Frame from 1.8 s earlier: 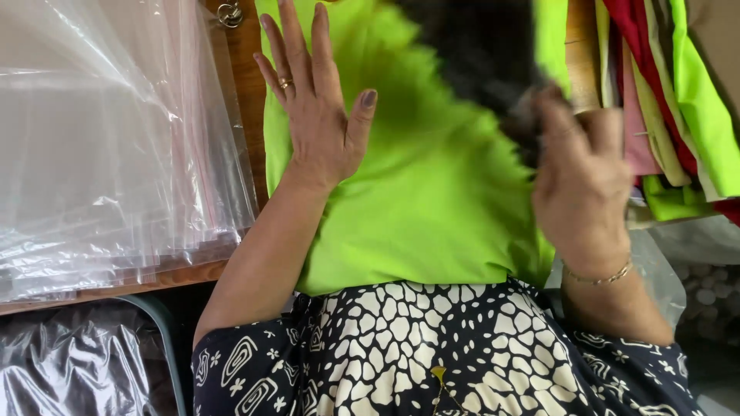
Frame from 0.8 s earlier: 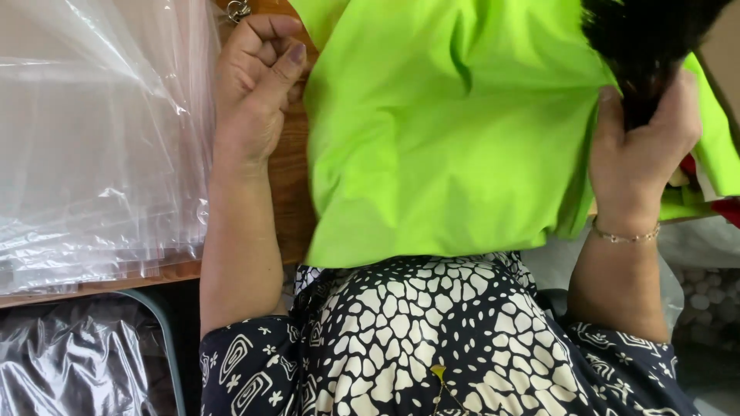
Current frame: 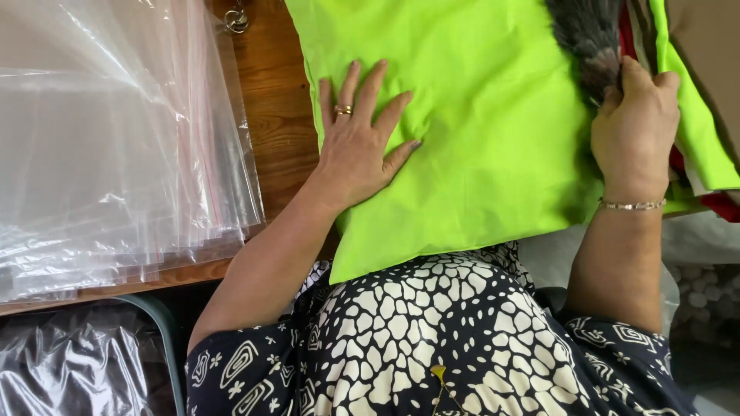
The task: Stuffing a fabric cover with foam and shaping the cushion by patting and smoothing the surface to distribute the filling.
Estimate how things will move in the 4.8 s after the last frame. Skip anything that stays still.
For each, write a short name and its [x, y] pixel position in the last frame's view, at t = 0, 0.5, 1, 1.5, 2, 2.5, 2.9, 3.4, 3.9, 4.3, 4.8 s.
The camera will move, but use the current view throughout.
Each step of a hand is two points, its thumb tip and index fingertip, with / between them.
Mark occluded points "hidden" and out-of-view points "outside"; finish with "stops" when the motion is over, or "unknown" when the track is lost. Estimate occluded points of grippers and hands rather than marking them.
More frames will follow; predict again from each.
lime green cushion: [451, 116] [443, 134] [428, 129] [431, 114] [429, 116] [423, 144] [425, 132] [425, 137] [434, 130] [432, 134] [424, 138]
dark feather duster: [601, 69] [550, 73] [562, 67] [572, 62] [555, 68] [583, 113] [540, 84] [542, 72] [554, 60] [543, 51] [555, 50]
left hand: [416, 140]/[402, 87] [379, 116]/[362, 127] [436, 198]/[423, 163] [428, 132]/[396, 73] [424, 131]/[397, 78] [394, 118]/[370, 60] [394, 89]/[361, 26] [392, 88]/[361, 27] [423, 98]/[423, 44] [420, 91]/[393, 79] [407, 99]/[392, 63]
right hand: [614, 94]/[624, 58] [573, 107]/[578, 84] unknown

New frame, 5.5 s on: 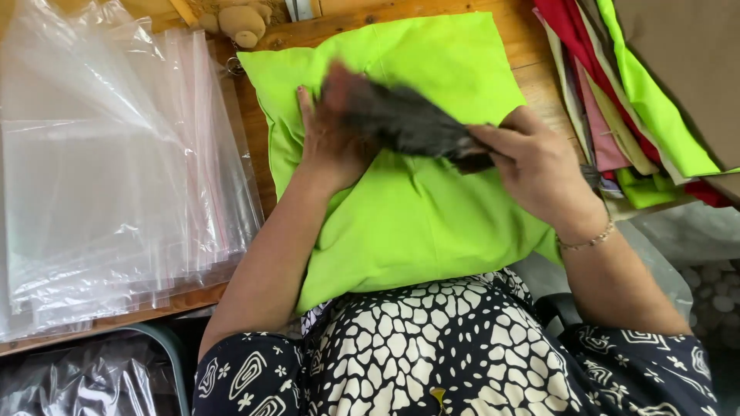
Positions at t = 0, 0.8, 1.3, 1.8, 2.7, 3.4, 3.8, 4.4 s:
lime green cushion: [405, 159] [407, 147] [411, 145] [410, 150] [387, 144] [386, 145] [385, 143] [394, 141]
dark feather duster: [457, 141] [541, 66] [539, 109] [503, 98] [517, 85] [490, 95] [517, 110] [544, 98]
left hand: [390, 126]/[374, 109] [389, 116]/[372, 71] [387, 111]/[347, 49] [323, 85]/[310, 90] [376, 126]/[343, 80] [376, 128]/[342, 83] [377, 124]/[340, 72] [332, 88]/[290, 60]
right hand: [502, 137]/[486, 115] [567, 89]/[559, 63] [546, 136]/[556, 125] [553, 121]/[554, 90] [545, 108]/[532, 91] [527, 129]/[504, 102] [547, 141]/[537, 113] [560, 112]/[557, 94]

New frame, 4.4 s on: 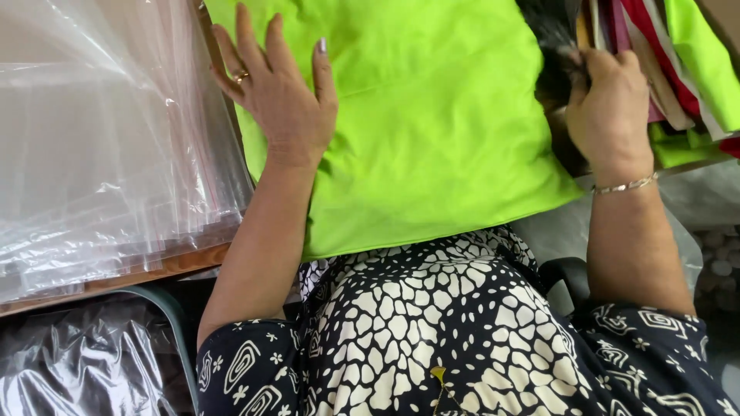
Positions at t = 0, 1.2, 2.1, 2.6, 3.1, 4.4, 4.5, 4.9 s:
lime green cushion: [393, 110] [432, 75] [412, 94] [390, 102] [400, 93] [407, 126] stops
dark feather duster: [561, 64] hidden [521, 56] [495, 76] [464, 123] [450, 122] [496, 74] [423, 101]
left hand: [325, 49]/[280, 17] [287, 140]/[297, 83] [446, 141]/[410, 101] [371, 135]/[401, 132] [389, 149]/[374, 108] [406, 93]/[370, 29] [410, 107]/[380, 45] [413, 106]/[391, 64]

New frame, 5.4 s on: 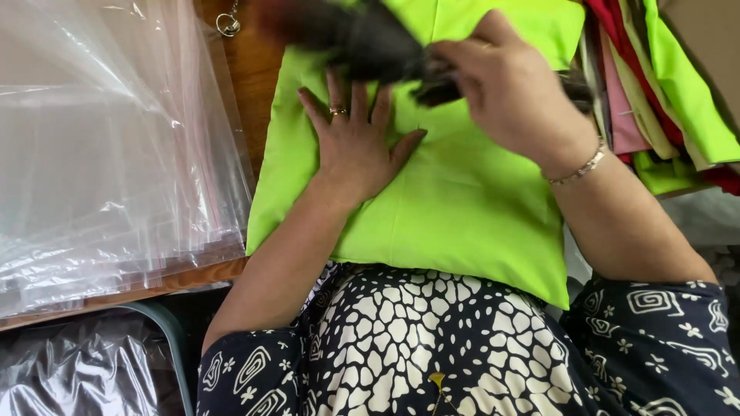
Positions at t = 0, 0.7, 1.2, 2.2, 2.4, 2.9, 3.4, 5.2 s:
lime green cushion: [416, 139] [416, 140] [412, 137] [416, 132] [416, 127] [414, 133] [422, 131] [388, 134]
dark feather duster: [416, 64] [376, 83] [525, 77] [551, 66] [571, 55] [584, 74] [575, 67] [575, 94]
left hand: [424, 130]/[390, 73] [418, 129]/[401, 91] [386, 92]/[362, 57] [387, 117]/[347, 63] [385, 117]/[343, 68] [376, 105]/[332, 94] [307, 76]/[298, 80] [376, 95]/[338, 39]
right hand: [471, 65]/[438, 44] [419, 72]/[392, 70] [509, 104]/[549, 75] [571, 78]/[551, 51] [584, 75]/[581, 40] [591, 96]/[595, 71] [565, 91]/[585, 90] [560, 41]/[587, 4]

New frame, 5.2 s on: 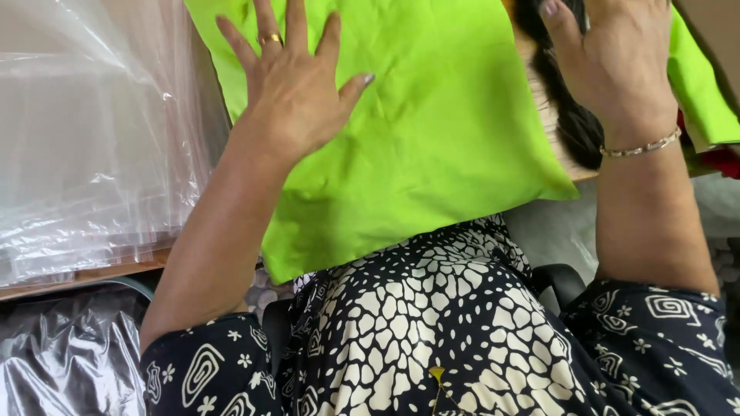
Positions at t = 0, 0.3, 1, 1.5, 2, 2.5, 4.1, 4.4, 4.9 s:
lime green cushion: [382, 116] [380, 117] [394, 129] [387, 121] [403, 105] [401, 133] [413, 95] [386, 115] [395, 104]
left hand: [368, 74]/[331, 19] [359, 19]/outside [415, 68]/[408, 14] [338, 51]/outside [353, 2]/outside [371, 48]/[366, 46] [357, 87]/[317, 39] [393, 66]/[364, 10] [399, 78]/[384, 21]

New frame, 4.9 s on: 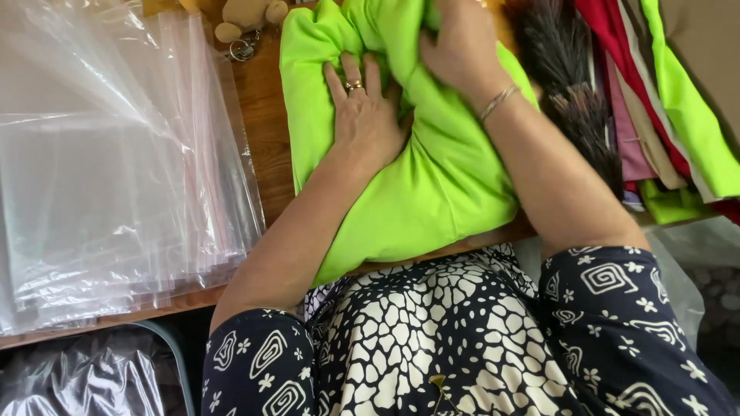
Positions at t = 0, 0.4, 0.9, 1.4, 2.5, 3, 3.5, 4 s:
left hand: [409, 110]/[394, 55] [407, 112]/[402, 57] [411, 110]/[396, 56] [399, 109]/[386, 58] [392, 115]/[385, 77] [402, 105]/[379, 46] [408, 102]/[386, 51] [412, 103]/[391, 63]

